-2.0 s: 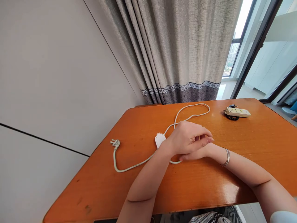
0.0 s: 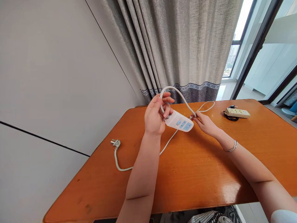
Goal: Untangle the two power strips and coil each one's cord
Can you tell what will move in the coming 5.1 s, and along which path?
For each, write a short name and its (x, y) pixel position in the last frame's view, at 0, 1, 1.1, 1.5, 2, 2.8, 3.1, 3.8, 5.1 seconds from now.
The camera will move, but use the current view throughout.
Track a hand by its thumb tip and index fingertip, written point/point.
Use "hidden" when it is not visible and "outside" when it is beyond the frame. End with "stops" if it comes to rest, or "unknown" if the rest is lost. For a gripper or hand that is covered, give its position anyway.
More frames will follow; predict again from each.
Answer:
white power strip with blue sockets and white cord: (180, 122) (187, 133) (185, 135) (189, 145) (194, 144) (187, 126) (184, 129) (181, 128) (190, 123)
left hand: (161, 92)/(168, 95) (195, 111)/(198, 110) (196, 112)/(200, 113) (197, 125)/(202, 128) (202, 115)/(200, 121) (153, 94)/(161, 98) (157, 94)/(164, 99) (149, 95)/(156, 97) (176, 96)/(174, 104)
right hand: (194, 118)/(191, 118) (193, 121)/(191, 119) (194, 119)/(194, 115) (195, 122)/(202, 119) (200, 113)/(203, 116) (198, 117)/(196, 115) (202, 109)/(204, 116) (214, 101)/(213, 100) (200, 129)/(202, 131)

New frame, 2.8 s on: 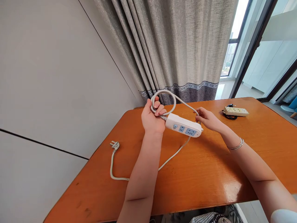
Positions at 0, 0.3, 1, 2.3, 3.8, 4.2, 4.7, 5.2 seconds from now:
white power strip with blue sockets and white cord: (183, 126) (180, 130) (178, 129) (182, 126) (182, 147) (183, 150) (191, 145) (185, 127)
left hand: (149, 95)/(157, 99) (153, 95)/(160, 100) (145, 96)/(152, 98) (172, 96)/(170, 104) (202, 122)/(198, 132) (200, 116)/(197, 130) (180, 99)/(190, 117) (148, 91)/(162, 102)
right hand: (196, 117)/(194, 115) (200, 109)/(202, 115) (211, 101)/(211, 100) (198, 129)/(200, 131) (202, 128)/(202, 127) (201, 121)/(201, 123) (203, 110)/(197, 108) (199, 120)/(193, 112)

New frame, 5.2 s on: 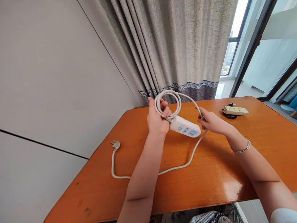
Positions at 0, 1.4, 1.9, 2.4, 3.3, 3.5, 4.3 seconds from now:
white power strip with blue sockets and white cord: (185, 127) (173, 116) (190, 135) (184, 145) (187, 144) (186, 143) (185, 142)
left hand: (148, 90)/(161, 101) (148, 94)/(155, 103) (191, 109)/(190, 116) (201, 118)/(198, 127) (190, 105)/(192, 116) (186, 102)/(191, 106) (190, 106)/(196, 106)
right hand: (199, 120)/(193, 112) (189, 130)/(179, 124) (195, 128)/(189, 124) (197, 124)/(200, 120) (199, 106)/(196, 115) (199, 107)/(194, 114) (197, 109)/(196, 111)

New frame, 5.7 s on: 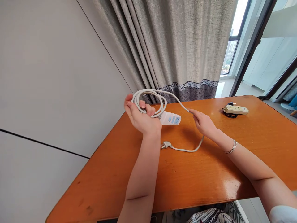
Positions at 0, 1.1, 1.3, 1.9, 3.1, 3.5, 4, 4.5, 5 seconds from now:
white power strip with blue sockets and white cord: (170, 118) (190, 138) (187, 137) (193, 138) (174, 108) (194, 135) (197, 134) (199, 134) (192, 135)
left hand: (128, 97)/(132, 95) (200, 114)/(205, 116) (203, 117)/(208, 117) (174, 99)/(181, 97) (171, 101)/(173, 97) (196, 115)/(204, 112) (197, 110)/(199, 107) (177, 97)/(185, 108) (192, 105)/(192, 105)
right hand: (193, 117)/(188, 111) (194, 124)/(199, 118) (196, 121)/(203, 110) (202, 109)/(196, 104) (193, 127)/(189, 131) (193, 123)/(193, 118) (196, 115)/(206, 87) (199, 107)/(193, 106) (200, 104)/(195, 109)

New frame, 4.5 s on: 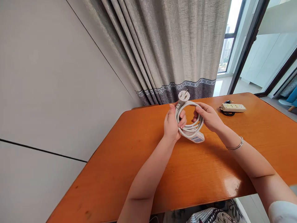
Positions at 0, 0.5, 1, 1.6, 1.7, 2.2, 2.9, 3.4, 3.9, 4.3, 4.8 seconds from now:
white power strip with blue sockets and white cord: (195, 134) (188, 135) (190, 134) (191, 131) (191, 132) (192, 132) (180, 127) (186, 118) (191, 122) (190, 122) (190, 119)
left hand: (172, 98)/(180, 108) (187, 105)/(188, 105) (183, 103)/(190, 103) (169, 99)/(179, 103) (169, 100)/(178, 103) (179, 99)/(187, 100) (141, 93)/(151, 98) (164, 95)/(164, 105) (189, 110)/(185, 116) (190, 113)/(184, 118) (180, 107)/(187, 109)
right hand: (194, 106)/(189, 106) (196, 104)/(192, 109) (194, 106)/(193, 112) (193, 107)/(189, 110) (193, 106)/(190, 111) (195, 100)/(196, 112) (187, 138)/(184, 131) (193, 120)/(192, 111) (194, 118)/(190, 102) (194, 115)/(187, 114) (195, 112)/(188, 113)

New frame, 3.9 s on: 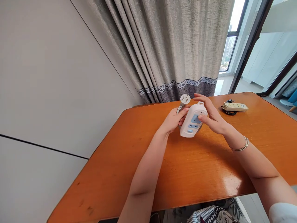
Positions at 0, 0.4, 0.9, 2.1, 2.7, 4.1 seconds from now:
white power strip with blue sockets and white cord: (193, 120) (192, 120) (193, 117) (190, 108) (191, 109) (253, 131)
left hand: (191, 108)/(187, 115) (192, 111)/(186, 116) (182, 105)/(189, 107) (160, 103)/(175, 111) (177, 100)/(176, 96) (190, 110)/(191, 104)
right hand: (197, 116)/(192, 101) (197, 114)/(189, 112) (197, 110)/(190, 112) (200, 104)/(193, 101) (200, 104)/(196, 105) (260, 129)/(262, 129)

